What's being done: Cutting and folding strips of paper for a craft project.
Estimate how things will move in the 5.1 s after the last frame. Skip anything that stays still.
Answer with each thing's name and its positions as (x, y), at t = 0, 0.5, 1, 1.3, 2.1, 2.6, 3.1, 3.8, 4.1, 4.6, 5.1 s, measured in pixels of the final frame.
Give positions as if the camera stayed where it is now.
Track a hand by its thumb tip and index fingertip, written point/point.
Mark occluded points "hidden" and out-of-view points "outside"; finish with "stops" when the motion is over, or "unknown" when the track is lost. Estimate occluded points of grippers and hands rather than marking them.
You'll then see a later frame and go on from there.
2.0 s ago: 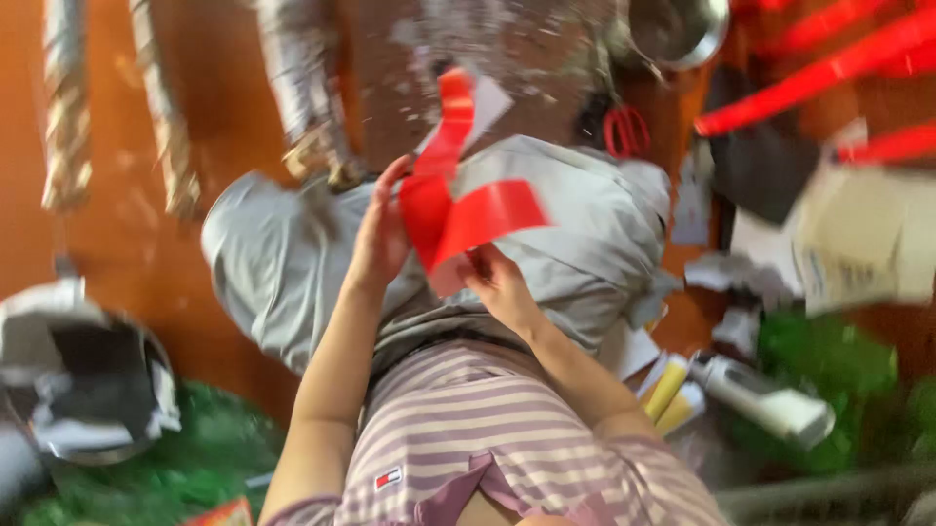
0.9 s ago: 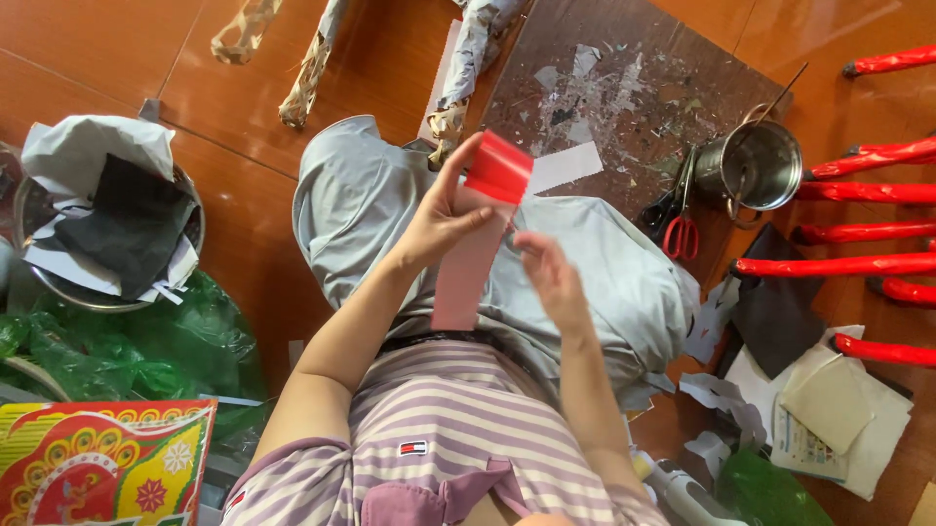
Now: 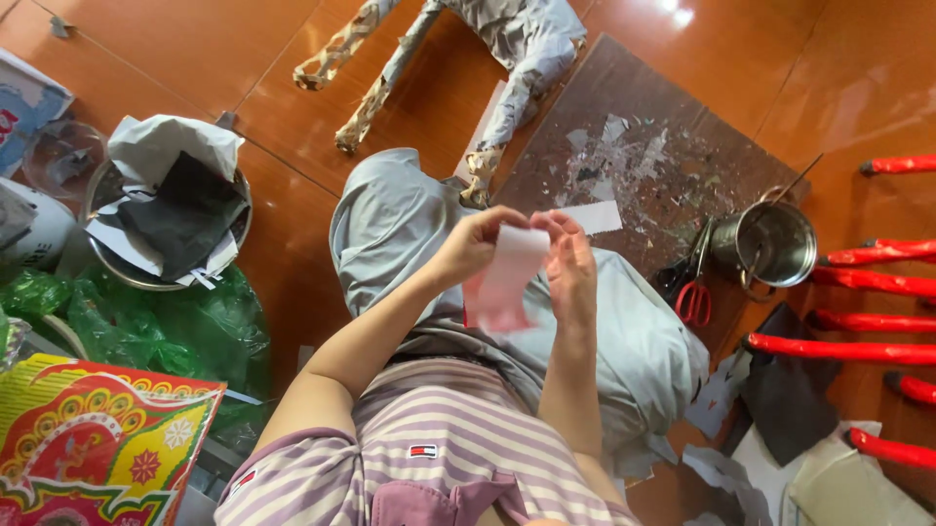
red paper strip with white back: (507, 270) (502, 271) (522, 253) (572, 245) (283, 184) (217, 222) (199, 217) stops
paper-covered bamboo horse frame: (512, 29) (512, 29) (512, 29) (512, 29) (512, 29) (512, 29) (512, 29) (512, 29) (512, 29) outside (683, 30)
left hand: (519, 249)/(527, 229) (500, 244)/(524, 229) (507, 229)/(515, 196) (522, 282)/(535, 250) (272, 193)/(244, 164) (261, 189)/(234, 173) (405, 162)/(396, 161) (481, 131)/(486, 125) (435, 79)/(432, 62) (373, 38)/(358, 10) (494, 105)/(486, 87)
right hand: (560, 239)/(550, 221) (524, 250)/(514, 243) (529, 251)/(532, 235) (584, 238)/(595, 227) (620, 234)/(621, 231) (512, 267)/(495, 260) (433, 347)/(411, 329) (430, 313)/(407, 312) (515, 207)/(497, 198) (493, 141)/(517, 116) (601, 193)/(617, 178)

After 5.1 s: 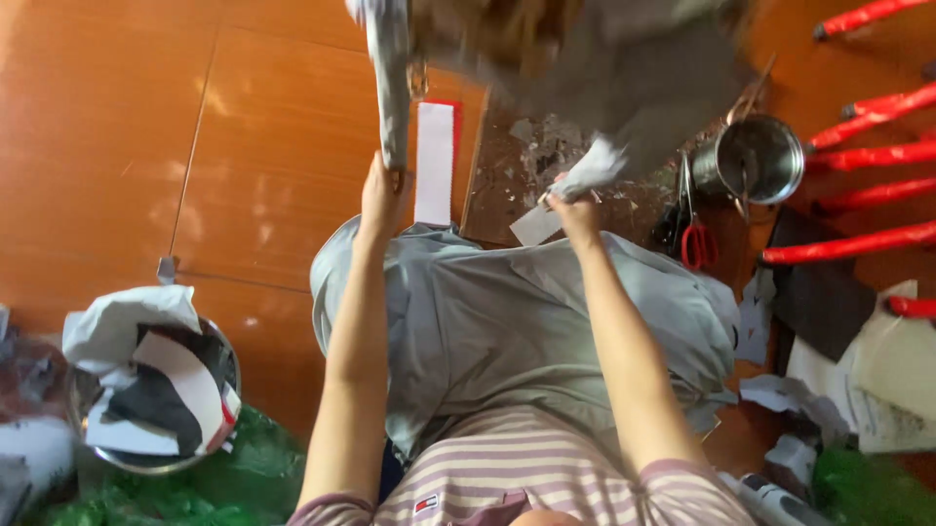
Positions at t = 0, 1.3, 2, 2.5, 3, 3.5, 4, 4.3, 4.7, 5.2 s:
paper-covered bamboo horse frame: (548, 44) (542, 52) (532, 49) (532, 52) (526, 37) (513, 51) (499, 54) (530, 55) (500, 39) (501, 32)
long thin glue brush: (744, 187) (744, 187) (757, 198) (743, 227) (719, 210) (673, 161) (816, 257) (743, 213) (744, 186) (744, 186)
left hand: (412, 173)/(396, 161) (400, 200)/(389, 175) (395, 208)/(386, 186) (408, 204)/(396, 187) (425, 205)/(411, 189) (421, 204)/(408, 194) (415, 205)/(401, 189) (491, 176)/(499, 167) (650, 90)/(648, 26) (640, 108)/(629, 52)
right hand: (550, 197)/(558, 177) (558, 227)/(559, 217) (744, 222)/(751, 216) (759, 251)/(746, 248) (765, 291)/(766, 263) (745, 256)/(742, 228) (805, 278)/(810, 257) (751, 243)/(762, 232) (742, 257)/(745, 256) (729, 248)/(735, 240)

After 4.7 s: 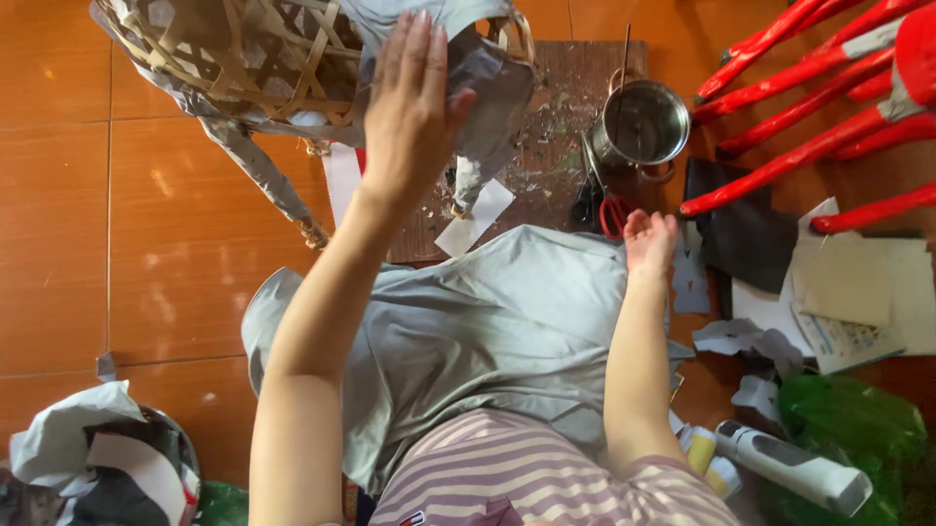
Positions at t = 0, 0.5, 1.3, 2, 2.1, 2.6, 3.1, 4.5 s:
paper-covered bamboo horse frame: (322, 73) (329, 65) (409, 115) (377, 39) outside outside (494, 61) (494, 61)
left hand: (465, 87)/(436, 30) (471, 103)/(439, 56) (270, 214)/(242, 201) (316, 232)/(302, 217) (305, 227)/(285, 209) (299, 237)/(293, 226) (296, 252)/(296, 249) (491, 269)/(490, 268)
right hand: (660, 210)/(664, 208) (645, 205)/(652, 196) (626, 197)/(626, 196) (454, 223)/(458, 211) (453, 218)/(458, 202) (484, 155)/(487, 138) (612, 250)/(598, 238) (654, 262)/(634, 240)

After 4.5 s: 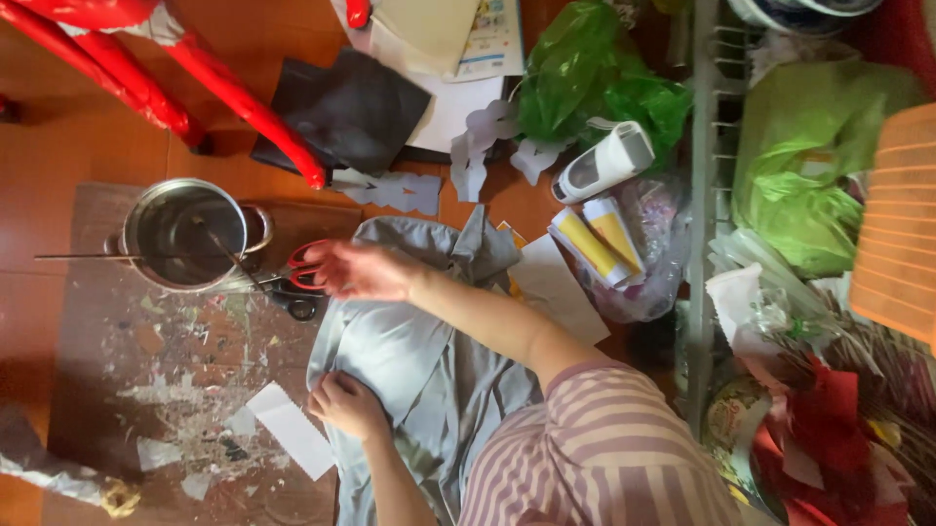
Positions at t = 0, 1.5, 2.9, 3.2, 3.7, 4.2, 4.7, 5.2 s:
stack of white and cream paper sheets: (446, 44) (505, 120) (489, 103) (505, 100) (490, 79) (456, 51) stops
right hand: (337, 244)/(310, 257) (559, 105)/(563, 98) (528, 115)/(542, 98) (552, 99)/(566, 82) (489, 118)/(499, 81) (436, 225)/(428, 207) stops

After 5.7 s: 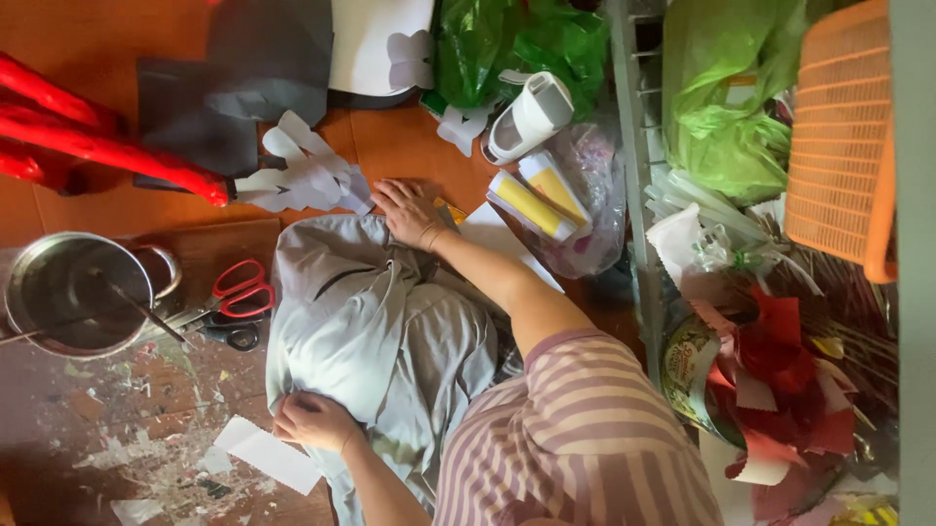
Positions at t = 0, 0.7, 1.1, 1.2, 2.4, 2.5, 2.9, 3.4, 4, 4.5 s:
bunch of serrated red and white paper strips: outside outside outside outside outside outside outside (225, 517) (205, 514) (219, 472)
left hand: (297, 394)/(299, 396) (304, 393)/(301, 386) (339, 396)/(320, 388) (340, 395)/(319, 386) outside outside (260, 511)/(260, 513) (279, 486)/(274, 498) (245, 463)/(225, 471) (261, 425)/(238, 425)
right hand: (386, 213)/(372, 194) (388, 210)/(375, 190) (204, 299)/(186, 294) (200, 351)/(184, 348) (320, 382)/(321, 375) (318, 376)/(319, 370) (313, 381)/(312, 374) (300, 383)/(299, 378) (282, 365)/(271, 370) (266, 359)/(267, 354)

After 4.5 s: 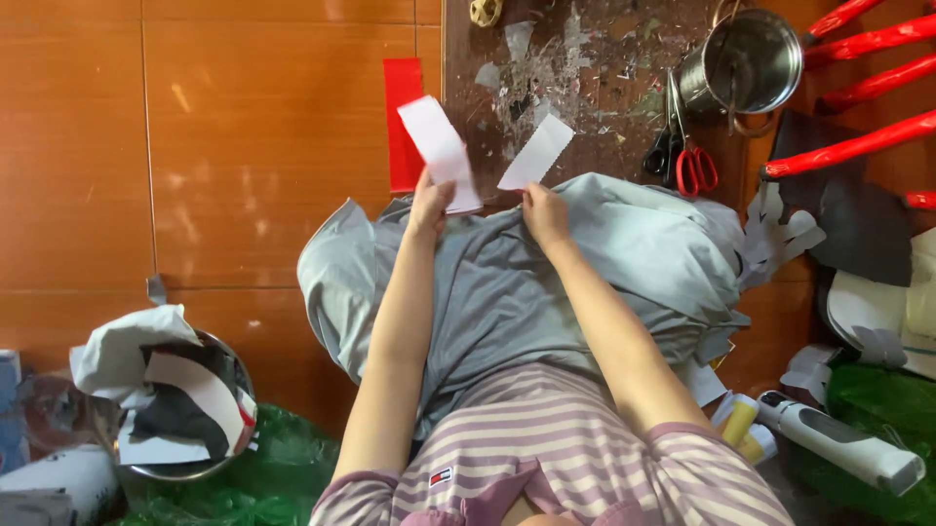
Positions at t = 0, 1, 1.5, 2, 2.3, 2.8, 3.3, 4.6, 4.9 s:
paper-covered bamboo horse frame: (486, 10) (486, 10) (486, 10) outside outside outside hidden hidden hidden
bunch of serrated red and white paper strips: (436, 150) (411, 135) (410, 135) (411, 131) (416, 138) (421, 125) (456, 185) (469, 226) (467, 228)
left hand: (456, 182)/(453, 157) (407, 177)/(391, 163) (406, 176)/(394, 164) (410, 178)/(396, 165) (412, 179)/(397, 167) (412, 165)/(403, 160) (452, 196)/(448, 196) (474, 215)/(470, 206) (474, 217)/(467, 203)
right hand: (523, 192)/(527, 193) (516, 204)/(523, 185) outside outside outside (437, 115)/(414, 128) (529, 221)/(503, 221) (498, 241)/(493, 228) (494, 242)/(492, 236)

